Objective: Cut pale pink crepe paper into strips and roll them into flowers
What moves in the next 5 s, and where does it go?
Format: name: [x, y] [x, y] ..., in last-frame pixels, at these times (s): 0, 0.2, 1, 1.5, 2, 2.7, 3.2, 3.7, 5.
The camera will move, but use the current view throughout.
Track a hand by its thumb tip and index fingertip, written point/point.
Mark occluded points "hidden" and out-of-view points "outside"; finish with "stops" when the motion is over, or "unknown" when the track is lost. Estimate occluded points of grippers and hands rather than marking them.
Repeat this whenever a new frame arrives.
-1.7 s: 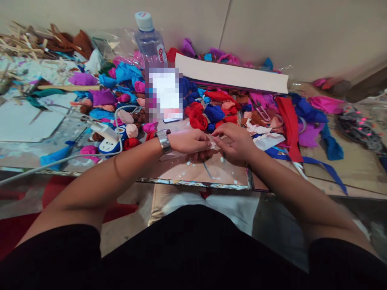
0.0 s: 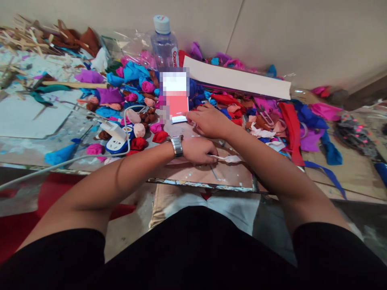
pale pink crepe paper strip: [225, 159] [225, 159] [224, 159] [225, 159] [225, 159] [225, 158] [218, 139] [220, 139] [221, 146]
left hand: [215, 161]/[213, 165] [215, 161]/[214, 165] [215, 161]/[214, 164] [215, 161]/[213, 164] [215, 160]/[212, 163] [215, 160]/[213, 164] [219, 144]/[211, 151] [221, 144]/[215, 151] [227, 151]/[216, 159]
right hand: [195, 126]/[186, 118] [195, 126]/[186, 119] [198, 123]/[188, 118] [201, 121]/[192, 118] [202, 120]/[192, 118] [202, 121]/[195, 120] [221, 143]/[222, 142] [223, 142]/[222, 141] [221, 147]/[223, 149]

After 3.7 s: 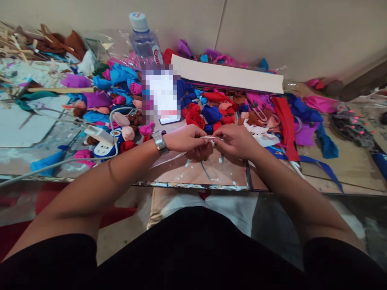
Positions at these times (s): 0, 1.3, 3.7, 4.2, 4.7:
pale pink crepe paper strip: [210, 138] [211, 145] [222, 147] [212, 140] [210, 140]
left hand: [211, 143]/[206, 150] [216, 151]/[207, 158] [213, 151]/[206, 154] [212, 143]/[206, 149] [214, 143]/[206, 149]
right hand: [213, 141]/[212, 140] [211, 147]/[214, 148] unknown

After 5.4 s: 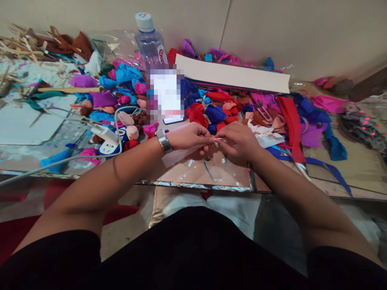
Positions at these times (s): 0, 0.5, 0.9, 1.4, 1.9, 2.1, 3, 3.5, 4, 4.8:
left hand: [219, 142]/[209, 148] [215, 146]/[211, 153] [221, 148]/[213, 157] [224, 144]/[213, 154] [222, 134]/[215, 149] [222, 141]/[212, 148] [216, 140]/[211, 143] [211, 142]/[209, 143] [210, 143]/[207, 146] [213, 141]/[213, 137]

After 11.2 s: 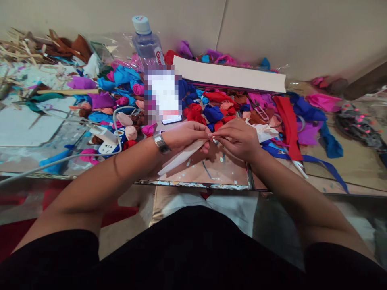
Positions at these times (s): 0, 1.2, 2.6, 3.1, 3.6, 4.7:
left hand: [215, 136]/[210, 141] [214, 141]/[207, 146] [215, 135]/[213, 145] [212, 137]/[206, 142] [215, 136]/[207, 141] [205, 140]/[203, 140]

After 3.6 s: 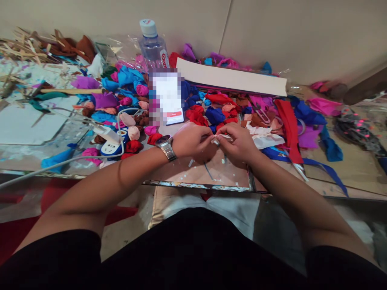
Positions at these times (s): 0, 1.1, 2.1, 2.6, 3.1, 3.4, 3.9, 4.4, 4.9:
pale pink crepe paper strip: [216, 140] [215, 141] [216, 140] [215, 139] [216, 141] [214, 139] [208, 143] [213, 140] [216, 140]
left hand: [217, 138]/[209, 142] [207, 141]/[205, 141] [204, 141]/[204, 142] [206, 142]/[205, 143] [208, 143]/[206, 145] [214, 143]/[211, 149] [214, 138]/[216, 149] [216, 139]/[211, 146] [217, 136]/[212, 138]

